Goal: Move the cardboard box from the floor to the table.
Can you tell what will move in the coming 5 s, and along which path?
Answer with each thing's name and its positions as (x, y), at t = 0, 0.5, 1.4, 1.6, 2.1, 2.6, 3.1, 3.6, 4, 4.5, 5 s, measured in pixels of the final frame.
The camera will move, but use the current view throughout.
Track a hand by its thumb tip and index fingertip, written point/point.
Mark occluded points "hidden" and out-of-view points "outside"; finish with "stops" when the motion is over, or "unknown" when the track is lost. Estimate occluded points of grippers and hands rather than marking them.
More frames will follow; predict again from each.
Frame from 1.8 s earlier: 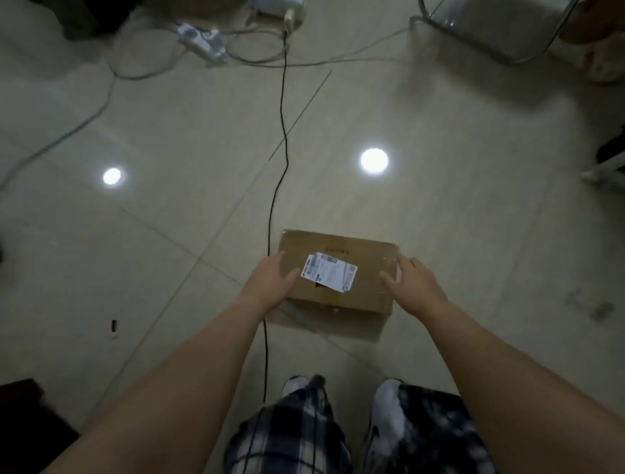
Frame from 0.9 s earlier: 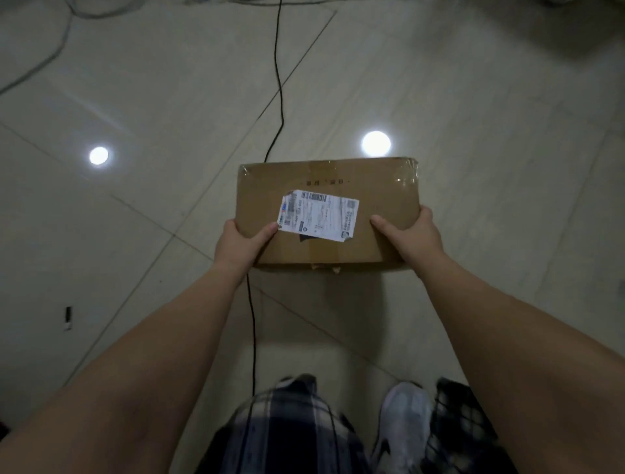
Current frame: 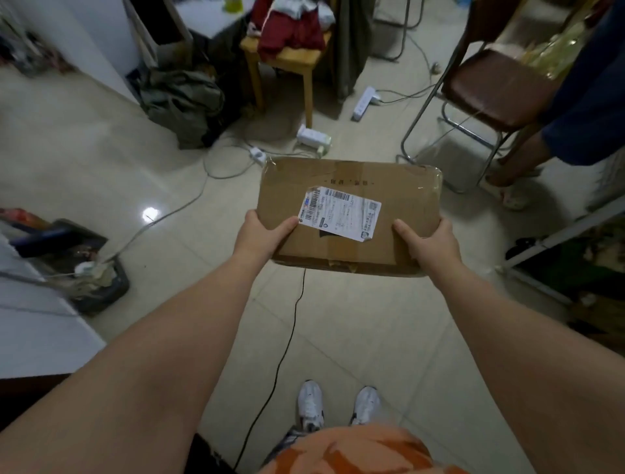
large flat cardboard box: (350, 216) (368, 143) outside outside outside outside outside outside outside outside outside
left hand: (296, 216)/(266, 213) (322, 137)/(293, 137) outside outside outside outside outside outside outside outside outside
right hand: (396, 219)/(432, 213) (410, 144)/(442, 146) outside outside outside outside outside outside outside outside outside

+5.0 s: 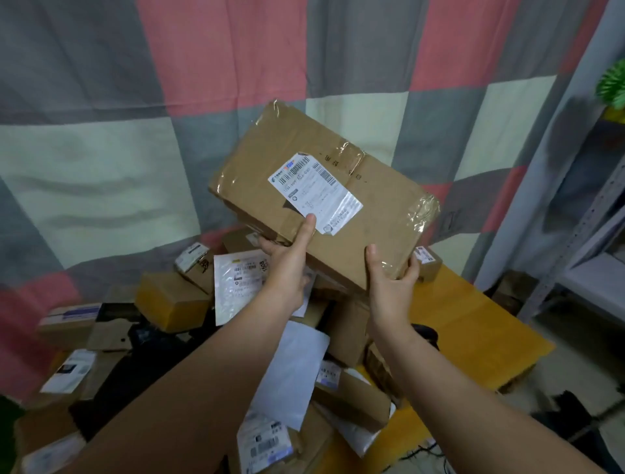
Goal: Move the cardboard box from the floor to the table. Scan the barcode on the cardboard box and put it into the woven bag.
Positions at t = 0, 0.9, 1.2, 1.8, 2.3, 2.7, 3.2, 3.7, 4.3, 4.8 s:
large flat cardboard box: (324, 197) (342, 220) (372, 250) (450, 457) (411, 453) (418, 464) (408, 467) (404, 463) outside outside
black handheld barcode scanner: (426, 338) (426, 338) (426, 338) (426, 338) (420, 341) (463, 362) (470, 427) (479, 435) (430, 454) outside
left hand: (316, 214)/(267, 224) (332, 233)/(291, 218) (364, 281)/(324, 245) outside/(381, 458) outside/(342, 460) outside outside outside outside unknown
right hand: (370, 246)/(410, 247) (373, 224)/(375, 202) (403, 258)/(404, 231) (468, 367)/(455, 374) (429, 368)/(440, 358) (479, 402)/(488, 387) outside outside outside outside

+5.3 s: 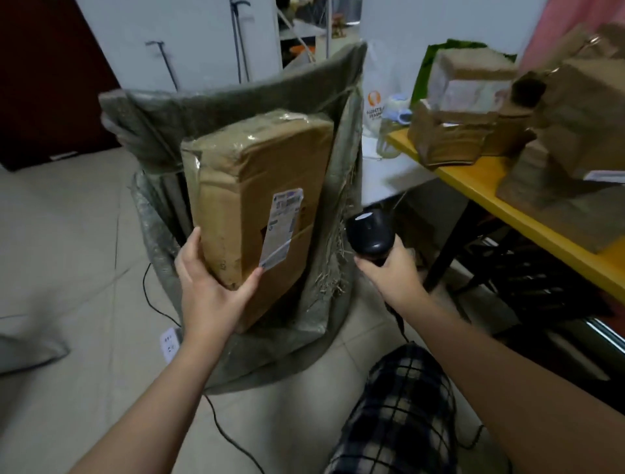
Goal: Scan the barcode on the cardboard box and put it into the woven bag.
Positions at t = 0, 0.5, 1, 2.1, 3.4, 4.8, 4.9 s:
large flat cardboard box: (256, 215) (318, 251) (309, 263) hidden hidden hidden hidden
black handheld barcode scanner: (371, 237) (373, 246) (394, 251) outside hidden outside outside
brown box with blue-marked label: (586, 117) (586, 117) (586, 117) (586, 117) outside outside outside
left hand: (262, 267)/(196, 225) (312, 273)/(276, 239) (310, 284)/(297, 245) (559, 188)/(555, 114) outside outside/(617, 64) outside/(615, 65)
right hand: (352, 258)/(369, 232) (347, 265)/(361, 246) (378, 269)/(393, 244) (596, 226)/outside outside outside outside

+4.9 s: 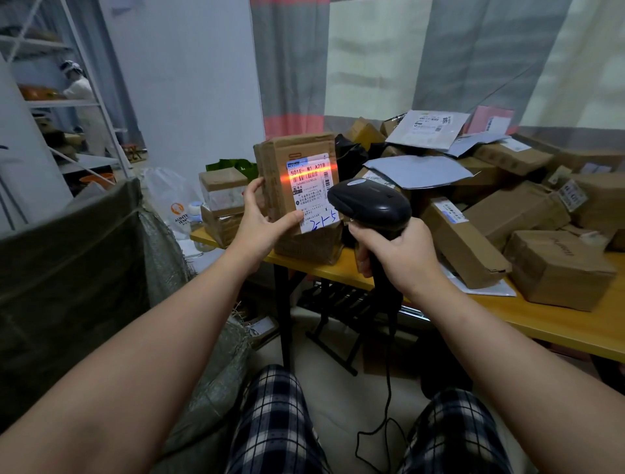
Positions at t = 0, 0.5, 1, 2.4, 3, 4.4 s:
black handheld barcode scanner: (373, 217) (361, 220) (242, 254) (263, 271) (289, 191) (396, 199)
brown box with blue-marked label: (299, 184) (295, 182) (178, 240) hidden hidden hidden
small white and brown box marked 032: (224, 188) (224, 188) (224, 188) (224, 188) (225, 182) (339, 187)
left hand: (303, 214)/(266, 177) (301, 213)/(262, 178) (191, 278)/(141, 248) (204, 288)/(194, 270) (243, 197)/(222, 170) (307, 213)/(309, 178)
right hand: (351, 224)/(358, 242) (338, 232)/(342, 231) (229, 275)/(233, 253) (254, 290)/(259, 272) (271, 199)/(276, 191) (365, 205)/(378, 185)

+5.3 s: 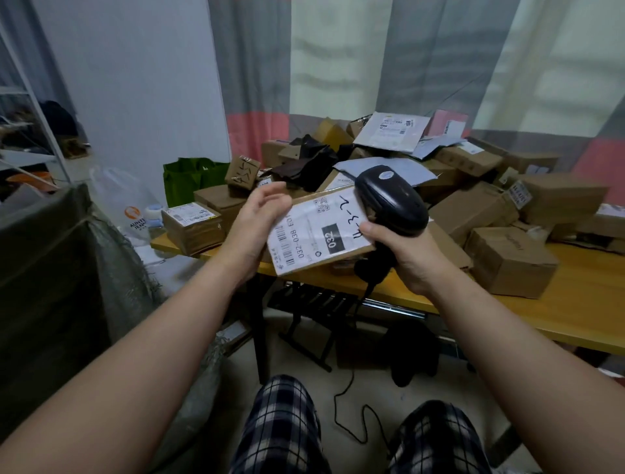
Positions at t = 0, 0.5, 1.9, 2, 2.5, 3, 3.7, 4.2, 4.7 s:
black handheld barcode scanner: (390, 210) (394, 217) (368, 218) (359, 218) (220, 284) (155, 345) (183, 333) (225, 305) (257, 241)
small white and brown box marked 032: (318, 231) (322, 219) (303, 199) (298, 201) (155, 281) (87, 388) (131, 368) hidden hidden
left hand: (293, 201)/(290, 188) (307, 223)/(290, 178) (309, 229)/(271, 177) (302, 234)/(265, 182) (170, 313)/(119, 284) (111, 396)/(58, 391) (146, 382)/(121, 370) (162, 326)/(153, 308) (210, 244)/(191, 209)
right hand: (360, 230)/(362, 208) (364, 222)/(369, 203) (344, 224)/(349, 240) (336, 229)/(343, 248) (207, 304)/(216, 300) (148, 364)/(160, 354) (183, 351)/(185, 327) (218, 320)/(225, 304) (245, 258)/(253, 241)

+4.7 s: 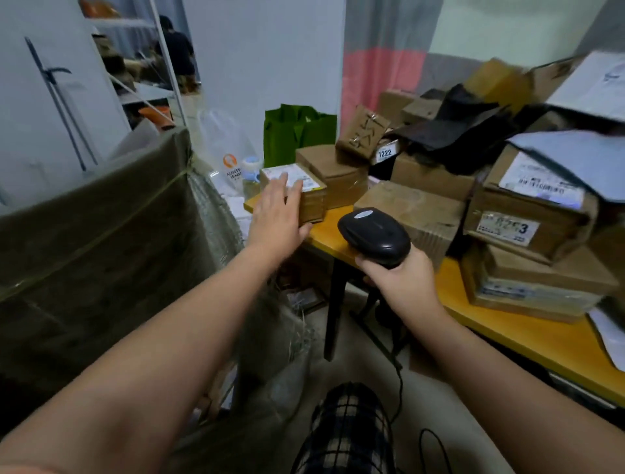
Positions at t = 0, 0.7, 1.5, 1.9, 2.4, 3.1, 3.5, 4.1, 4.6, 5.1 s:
black handheld barcode scanner: (375, 238) (388, 243) (581, 276) (610, 281) (579, 311) (570, 326) (504, 322) (270, 327) (274, 349) (360, 317)
small taped brown box with red-marked label: (296, 193) (298, 233) (460, 341) (452, 263) (422, 244) (412, 239) (384, 258) (184, 341) (205, 384) hidden
left hand: (310, 224)/(295, 176) (314, 285)/(283, 223) (506, 349)/(483, 243) (436, 264)/(402, 224) (423, 265)/(374, 225) (418, 259)/(365, 223) (393, 297)/(336, 235) (195, 358)/(151, 337) (209, 384)/(186, 364) (294, 321)/(284, 283)
right hand: (355, 258)/(369, 236) (358, 258)/(373, 230) (521, 348)/(519, 269) (547, 288)/(562, 251) (516, 317)/(556, 346) (511, 329)/(543, 364) (455, 346)/(472, 319) (262, 351)/(266, 331) (271, 369)/(278, 355) (346, 338)/(355, 320)

